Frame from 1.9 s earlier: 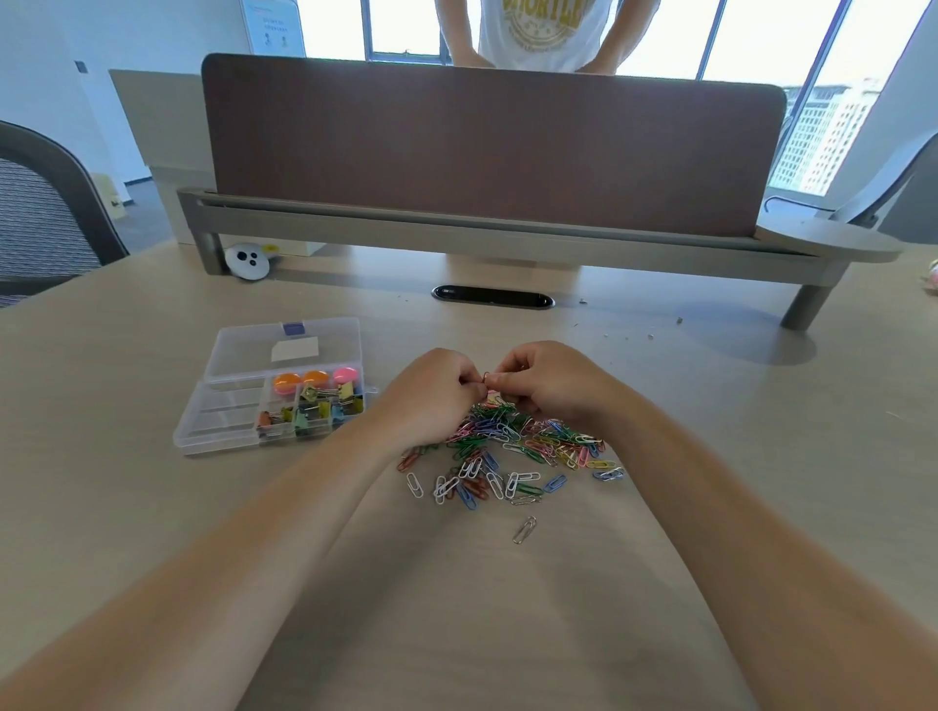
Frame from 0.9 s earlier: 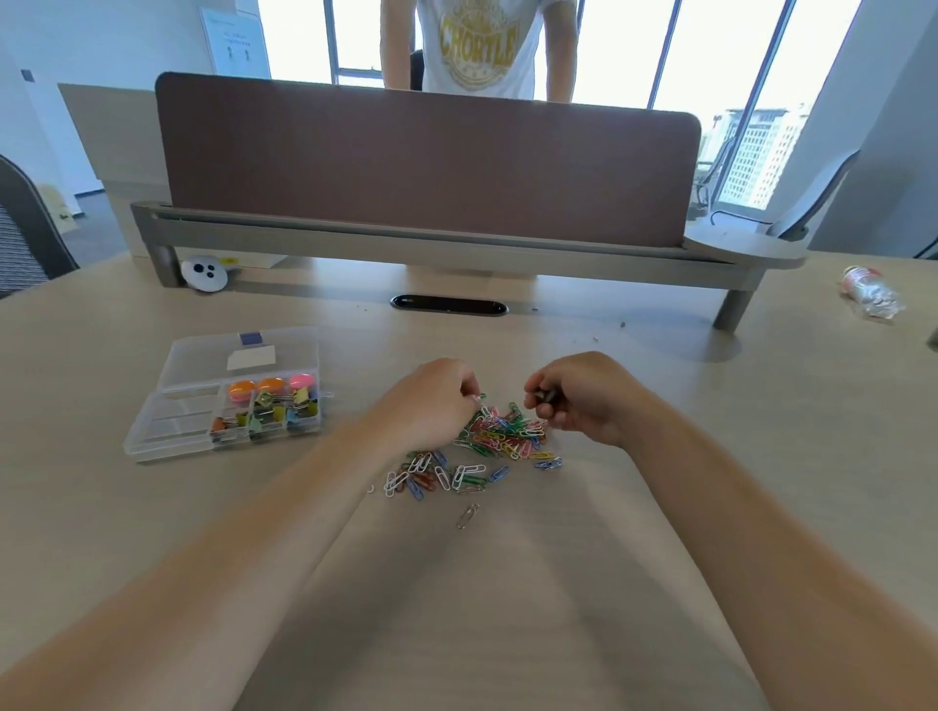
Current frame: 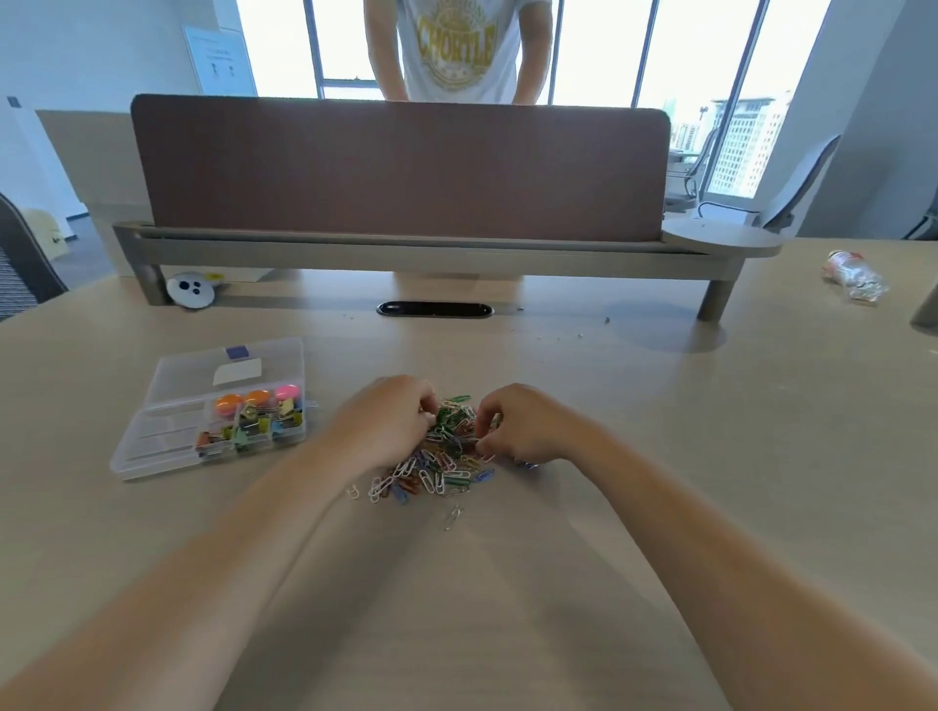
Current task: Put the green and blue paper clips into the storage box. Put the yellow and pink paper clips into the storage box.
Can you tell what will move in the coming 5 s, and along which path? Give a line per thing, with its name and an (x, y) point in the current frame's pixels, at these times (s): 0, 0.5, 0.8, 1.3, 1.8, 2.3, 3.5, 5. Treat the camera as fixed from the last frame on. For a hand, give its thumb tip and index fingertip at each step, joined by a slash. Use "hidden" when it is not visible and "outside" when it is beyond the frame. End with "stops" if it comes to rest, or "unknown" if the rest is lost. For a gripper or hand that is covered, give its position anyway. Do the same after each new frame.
pile of colored paper clips: (444, 447) (423, 446) (428, 453) (436, 437) stops
left hand: (436, 412)/(437, 412) (406, 441)/(397, 430) (410, 428)/(401, 423) (439, 418)/(439, 412) (425, 412)/(422, 421) (397, 402)/(421, 409) (193, 394)/(209, 399) (180, 386)/(198, 390)
right hand: (474, 445)/(479, 438) (419, 458)/(426, 423) (437, 433)/(443, 424) (437, 408)/(441, 413) (454, 402)/(459, 412) (456, 388)/(457, 405) (248, 388)/(239, 398) (213, 408)/(210, 403)

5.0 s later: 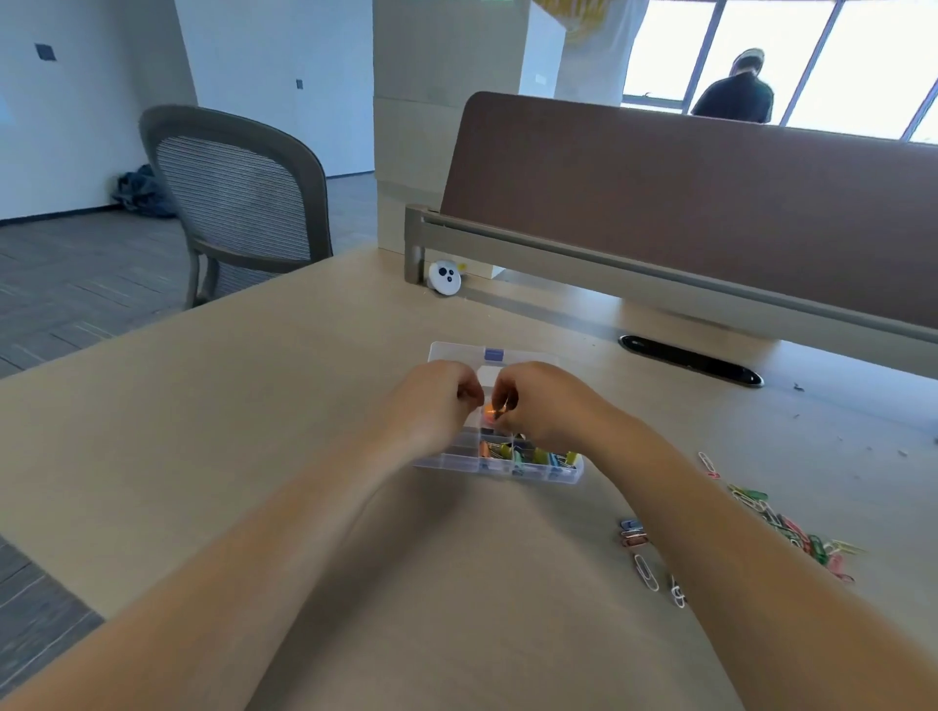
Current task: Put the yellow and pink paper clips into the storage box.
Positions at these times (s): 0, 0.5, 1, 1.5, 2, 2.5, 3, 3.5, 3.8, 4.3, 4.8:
pile of colored paper clips: (762, 525) (762, 525) (762, 525) (762, 525) (762, 525) (775, 570) (766, 574) (742, 567) (774, 591) (790, 594) (779, 586)
left hand: (474, 386)/(483, 394) (471, 379)/(482, 390) (475, 383)/(484, 391) (493, 392)/(499, 401) (664, 444)/(657, 457) (783, 626)/(758, 546) (760, 495)/(789, 508) (739, 505)/(745, 483) (740, 539)/(763, 541) (810, 624)/(741, 521) (733, 517)/(766, 489)
right hand: (493, 417)/(490, 410) (499, 414)/(483, 403) (493, 416)/(480, 396) (518, 411)/(497, 397) (693, 453)/(665, 440) (815, 612)/(813, 577) (824, 532)/(804, 523) (812, 526)/(756, 496) (861, 577)/(796, 532) (848, 620)/(805, 567) (848, 546)/(811, 507)

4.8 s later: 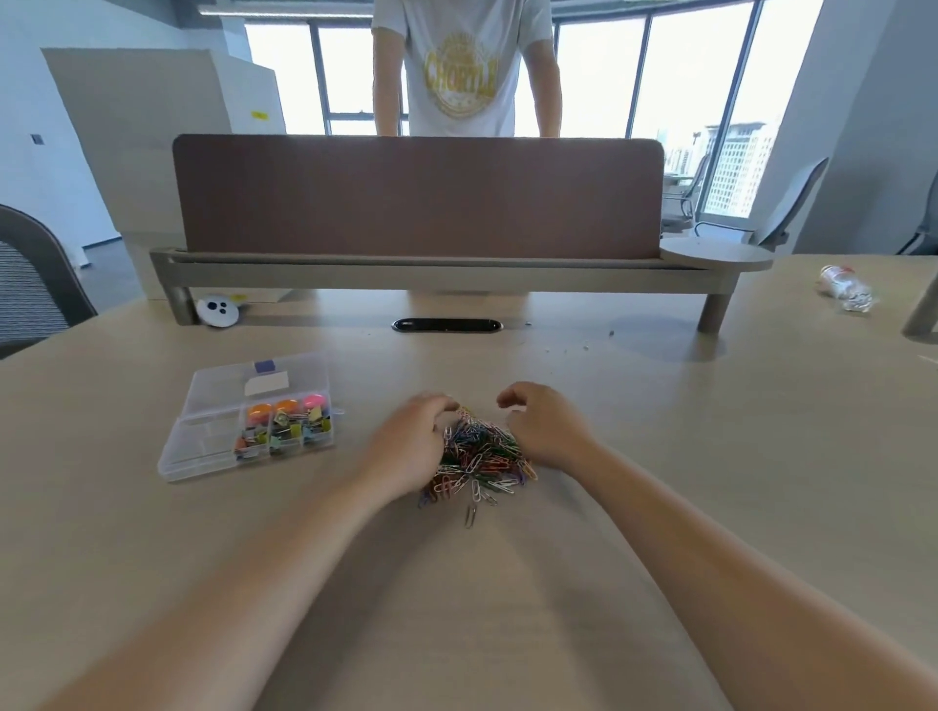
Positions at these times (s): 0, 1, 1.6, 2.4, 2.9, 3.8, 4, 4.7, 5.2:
bunch of green and blue paper clips: hidden hidden (466, 439) (471, 408) (453, 404) (210, 403) (201, 406) (195, 409) (191, 425)
left hand: (435, 423)/(459, 397) (413, 455)/(425, 417) (458, 460)/(456, 439) (455, 413)/(452, 411) (438, 404)/(435, 411) (179, 410)/(184, 418) (174, 423)/(176, 430) (168, 438)/(180, 440) (160, 423)/(174, 428)
right hand: (512, 415)/(497, 399) (505, 436)/(487, 417) (467, 463)/(471, 434) (478, 418)/(482, 416) (463, 409)/(465, 413) (217, 398)/(217, 399) (203, 401)/(206, 404) (189, 419)/(194, 420) (186, 438)/(190, 436)

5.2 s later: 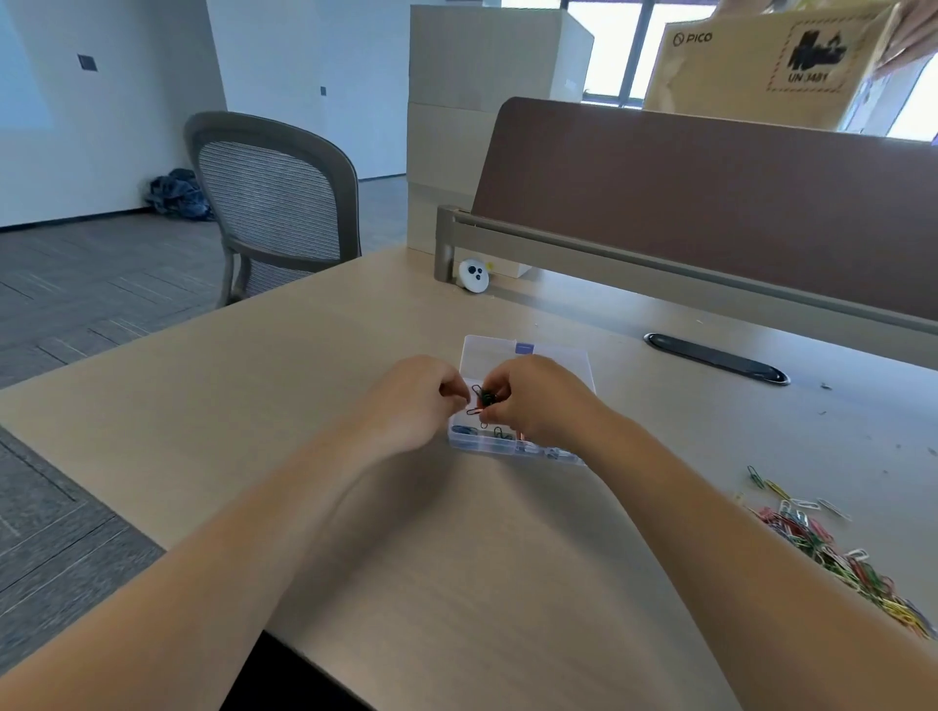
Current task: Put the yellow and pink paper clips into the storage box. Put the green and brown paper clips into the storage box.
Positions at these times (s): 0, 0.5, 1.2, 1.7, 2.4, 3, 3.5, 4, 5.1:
pile of colored paper clips: (828, 554) (828, 554) (828, 554) (828, 554) (828, 554) (828, 554) (828, 554) (828, 554) (802, 567)
bunch of green and blue paper clips: (484, 399) (481, 406) (479, 417) (477, 424) (481, 430) stops
left hand: (464, 388)/(469, 396) (458, 389)/(473, 392) (464, 403)/(469, 406) (461, 410)/(468, 408) (469, 407)/(481, 414) (462, 395)/(477, 400) (530, 400)/(534, 411) (806, 551)/(781, 500) (807, 504)/(795, 472)
right hand: (479, 411)/(480, 409) (478, 421)/(478, 407) (485, 414)/(488, 413) (492, 415)/(487, 416) (514, 397)/(492, 403) (503, 411)/(484, 416) (557, 412)/(550, 416) (828, 533)/(825, 516) (854, 519)/(840, 536)

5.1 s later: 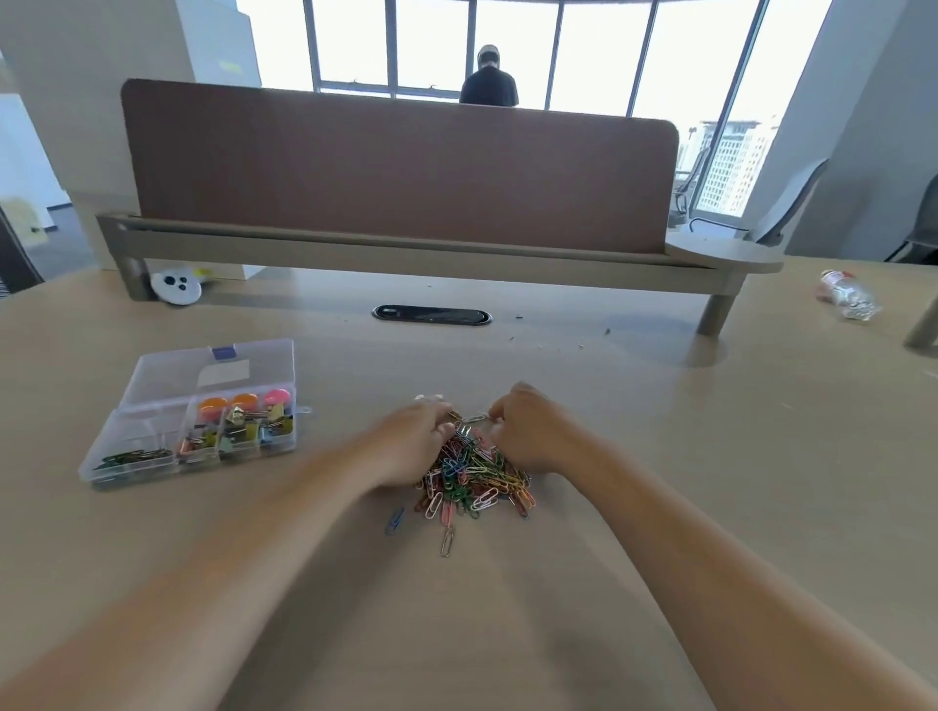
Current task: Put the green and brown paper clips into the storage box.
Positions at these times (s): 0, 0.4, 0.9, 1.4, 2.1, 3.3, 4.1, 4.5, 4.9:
bunch of mostly yellow paper clips: hidden hidden hidden (468, 444) (485, 438) (146, 417) (145, 433) (141, 442) (151, 447)
left hand: (455, 420)/(457, 396) (445, 441)/(463, 431) (455, 483)/(437, 433) (452, 448)/(452, 449) (454, 439)/(451, 438) (102, 429)/(108, 426) (78, 420)/(101, 418) (88, 428)/(109, 427) (107, 442)/(126, 437)
right hand: (495, 419)/(496, 436) (491, 445)/(476, 449) (464, 485)/(477, 434) (495, 446)/(486, 449) (502, 440)/(499, 435) (136, 404)/(131, 409) (128, 426)/(123, 426) (131, 438)/(120, 436) (155, 428)/(136, 436)

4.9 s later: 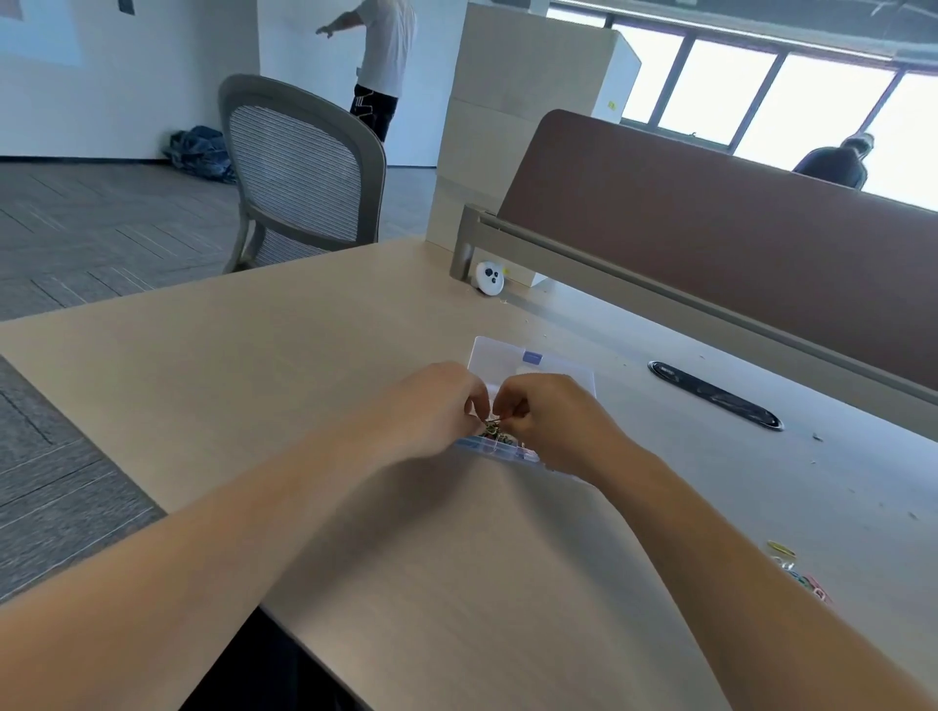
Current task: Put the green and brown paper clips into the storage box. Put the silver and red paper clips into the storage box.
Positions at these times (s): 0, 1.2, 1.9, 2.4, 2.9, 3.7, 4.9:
pile of colored paper clips: (797, 579) (797, 579) (797, 579) (797, 579) (797, 579) (815, 636) (833, 650)
left hand: (481, 413)/(489, 413) (484, 416)/(491, 425) (473, 417)/(482, 428) (477, 393)/(477, 400) (697, 475)/(692, 485) (797, 619)/(785, 588) (846, 584)/(848, 574)
right hand: (509, 416)/(493, 415) (507, 421)/(494, 423) (518, 412)/(507, 419) (502, 416)/(489, 422) (713, 509)/(706, 514) (813, 651)/(799, 584) (891, 605)/(886, 607)

